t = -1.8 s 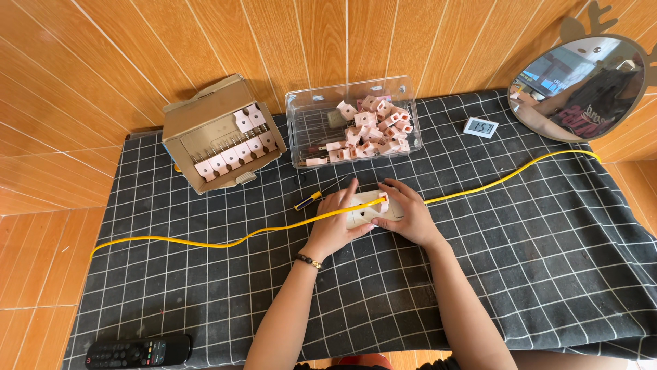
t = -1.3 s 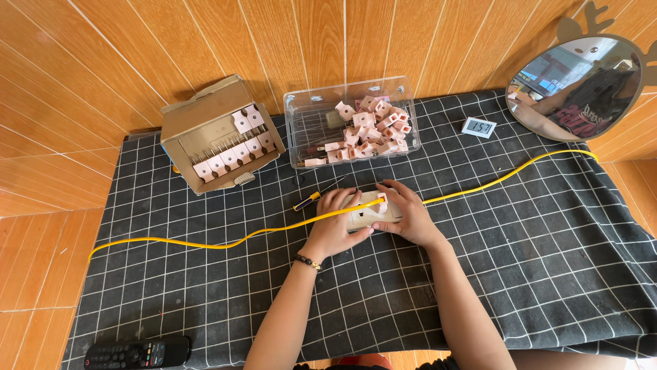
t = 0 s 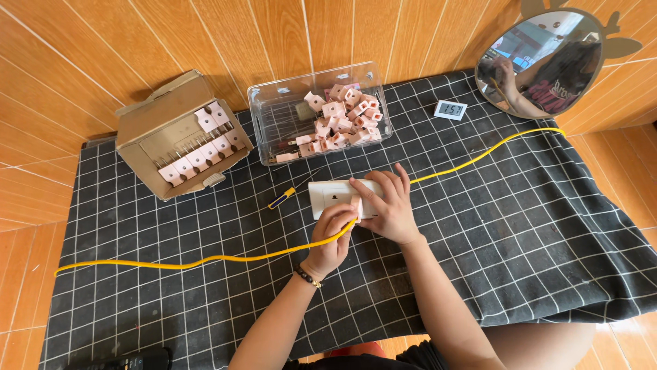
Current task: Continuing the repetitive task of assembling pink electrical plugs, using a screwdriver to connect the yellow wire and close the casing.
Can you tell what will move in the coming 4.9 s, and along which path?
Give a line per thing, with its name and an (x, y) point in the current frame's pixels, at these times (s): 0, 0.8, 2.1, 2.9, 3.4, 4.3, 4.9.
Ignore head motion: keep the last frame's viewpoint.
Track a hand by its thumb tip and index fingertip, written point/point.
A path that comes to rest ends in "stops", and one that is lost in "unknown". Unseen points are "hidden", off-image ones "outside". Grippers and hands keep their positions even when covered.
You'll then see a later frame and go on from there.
white power socket with yellow cord: (345, 199) (422, 157) (426, 162) stops
long yellow wire: (210, 258) (208, 242) (209, 236) (210, 236) (210, 232) (213, 236) (213, 238)
yellow and blue screwdriver: (291, 191) (291, 191) (291, 190) (317, 194) stops
pink plug casing half: (357, 208) (365, 206) (361, 183) (363, 181) (362, 180) (369, 181) (368, 180)
pink plug casing half: (354, 208) (361, 206) (358, 182) stops
left hand: (353, 222)/(359, 215) (354, 215)/(360, 205) (293, 196)/(289, 181) (318, 199)/(319, 194) (318, 200)/(322, 193) (317, 195)/(320, 195) (316, 198)/(319, 189)
right hand: (345, 215)/(351, 180) (408, 170)/(442, 154) (368, 181)/(358, 165) (372, 177)/(359, 163) (367, 179)/(361, 163) (364, 182)/(366, 167) (362, 183)/(365, 168)

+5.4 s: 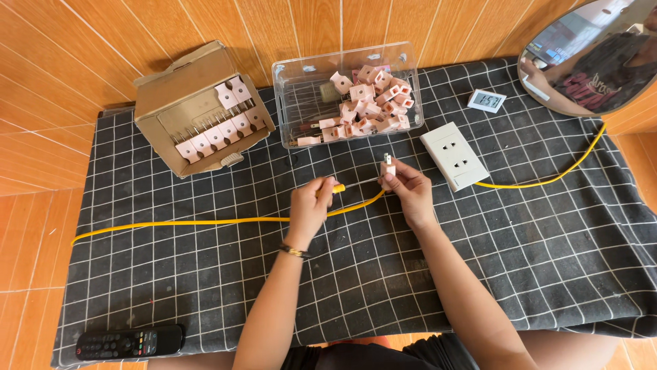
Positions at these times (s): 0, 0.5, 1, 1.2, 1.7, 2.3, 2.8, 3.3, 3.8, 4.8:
yellow and blue screwdriver: (340, 188) (339, 191) (338, 187) (338, 189) (337, 191) (337, 188) (339, 188) (340, 189) (339, 190) (350, 208)
pink plug casing half: (391, 172) (390, 173) (391, 174) (390, 174) (389, 177) (391, 176) (394, 175) (398, 178) (398, 181) (405, 153)
pink plug casing half: (385, 172) (384, 173) (384, 174) (384, 174) (383, 177) (384, 176) (386, 175) (388, 177) (376, 173) (354, 166)
left hand: (332, 182)/(337, 183) (333, 183)/(337, 186) (341, 192)/(341, 180) (333, 183)/(338, 184) (332, 185)/(336, 185) (337, 192)/(338, 176) (338, 189)/(342, 182) (343, 194)/(346, 183) (342, 195)/(344, 187) (352, 213)/(353, 203)
right hand: (384, 175)/(389, 158) (384, 177)/(388, 160) (384, 176)/(387, 160) (384, 176)/(388, 159) (381, 178)/(385, 162) (382, 177)/(386, 161) (385, 175)/(388, 161) (382, 176)/(387, 159) (392, 164)/(386, 162) (404, 169)/(420, 140)

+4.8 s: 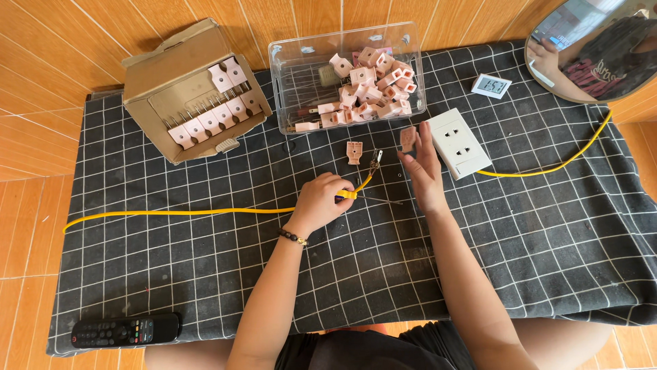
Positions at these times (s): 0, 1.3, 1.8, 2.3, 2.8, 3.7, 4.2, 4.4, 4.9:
yellow and blue screwdriver: (350, 195) (329, 173) (332, 174) (332, 173) (324, 172) (352, 198) (356, 198) (344, 184) (333, 175)
metal plug prong: (374, 162) (379, 167) (379, 167) (381, 167) (380, 165) (379, 162) (384, 171) stops
left hand: (352, 200)/(353, 191) (330, 177)/(333, 168) (329, 175)/(336, 168) (332, 175)/(337, 166) (333, 177)/(324, 171) (350, 201)/(350, 193) (356, 205)/(358, 192) (349, 190)/(350, 178) (332, 176)/(338, 169)
right hand: (406, 155)/(424, 125) (387, 162)/(384, 160) (385, 162)/(384, 161) (382, 164)/(383, 161) (381, 165)/(380, 163) (387, 160)/(385, 151) (389, 162)/(380, 160) stops

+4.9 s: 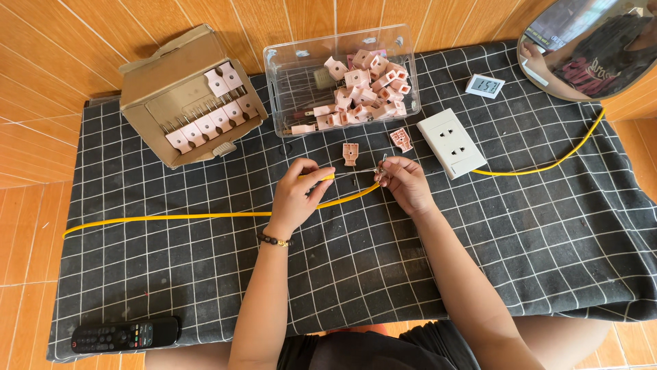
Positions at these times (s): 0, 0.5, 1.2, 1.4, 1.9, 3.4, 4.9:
long yellow wire: (224, 215) (224, 215) (222, 216) (223, 214) (221, 216) (203, 204) (203, 204)
yellow and blue screwdriver: (330, 177) (329, 178) (331, 178) (332, 182) (331, 181) (340, 192) (340, 201)
pink plug casing half: (400, 140) (400, 140) (400, 140) (400, 140) (400, 140) (400, 140) (397, 158)
metal plug prong: (381, 165) (380, 165) (381, 164) (380, 165) (379, 164) (358, 180) (362, 190)
metal plug prong: (380, 172) (379, 173) (379, 171) (378, 173) (377, 170) (362, 185) (377, 172)
left hand: (328, 179)/(334, 171) (326, 177)/(335, 172) (331, 180)/(336, 169) (331, 178)/(334, 179) (335, 180)/(332, 181) (348, 187)/(351, 181) (350, 191)/(352, 186)
right hand: (385, 163)/(381, 162) (382, 164)/(379, 164) (382, 163)/(381, 164) (380, 164)/(380, 165) (382, 163)/(380, 163) (364, 182)/(362, 177) (393, 163)/(398, 154)

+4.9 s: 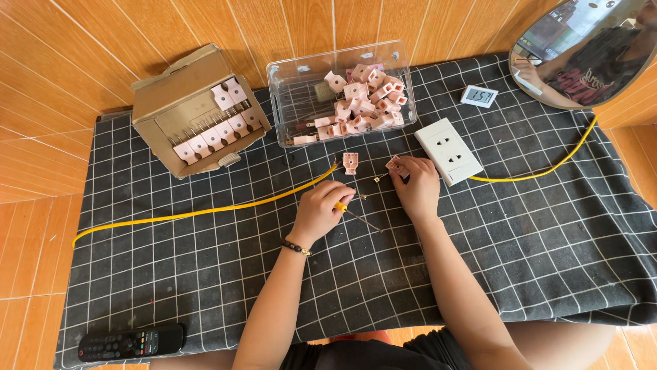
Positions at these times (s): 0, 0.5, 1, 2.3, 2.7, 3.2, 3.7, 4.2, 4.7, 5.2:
yellow and blue screwdriver: (342, 208) (340, 206) (340, 207) (333, 187) (346, 184) (348, 185) stops
pink plug casing half: (396, 165) (380, 174) (364, 195) (374, 182) (392, 165) stops
metal plug prong: (362, 196) (362, 193) (356, 193) (371, 178) (389, 160) stops
left hand: (351, 198)/(353, 193) (351, 195)/(354, 190) (349, 193)/(353, 188) (345, 191)/(335, 181) (348, 190)/(342, 183) (349, 192)/(344, 184) (352, 192)/(346, 190) (347, 188)/(347, 184) (349, 187)/(349, 181) (349, 189)/(350, 180)
right hand: (392, 170)/(397, 161) (379, 172)/(375, 167) (360, 198)/(355, 188) (371, 180)/(367, 173) (388, 164)/(388, 157) stops

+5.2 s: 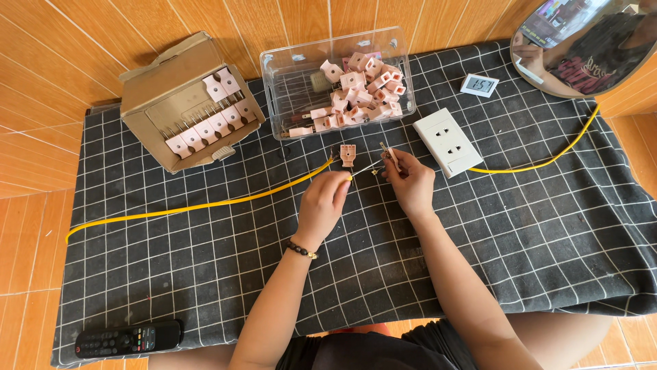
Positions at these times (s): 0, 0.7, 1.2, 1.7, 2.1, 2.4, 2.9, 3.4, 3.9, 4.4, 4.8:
yellow and blue screwdriver: (349, 177) (349, 176) (341, 175) (332, 173) (326, 194) (334, 200) (344, 205) (334, 203) stops
pink plug casing half: (392, 158) (392, 159) (379, 171) (380, 170) (383, 168) (391, 166) (380, 175) (377, 171) (362, 181) (362, 186) (361, 189)
metal plug prong: (384, 149) (384, 150) (381, 163) (380, 163) (384, 160) (391, 155) (378, 162) (374, 160) (359, 175) (357, 179) (357, 182)
metal plug prong: (375, 172) (375, 172) hidden hidden hidden hidden (365, 190) (360, 185) (356, 185) stops
left hand: (347, 182)/(348, 173) (348, 185)/(351, 175) (339, 180)/(342, 174) (337, 176)/(332, 169) (336, 174)/(334, 172) (351, 183)/(353, 171) (362, 191)/(365, 175) (353, 184)/(358, 181) (347, 183)/(353, 181) stops
right hand: (387, 161)/(389, 151) (387, 160)/(389, 152) (378, 167)/(374, 170) (377, 169)/(375, 170) (381, 165)/(376, 167) (393, 160)/(382, 164) (385, 167)/(373, 171) (377, 168)/(369, 170) (362, 181)/(351, 180) (357, 189)/(351, 187) (357, 191)/(353, 192)

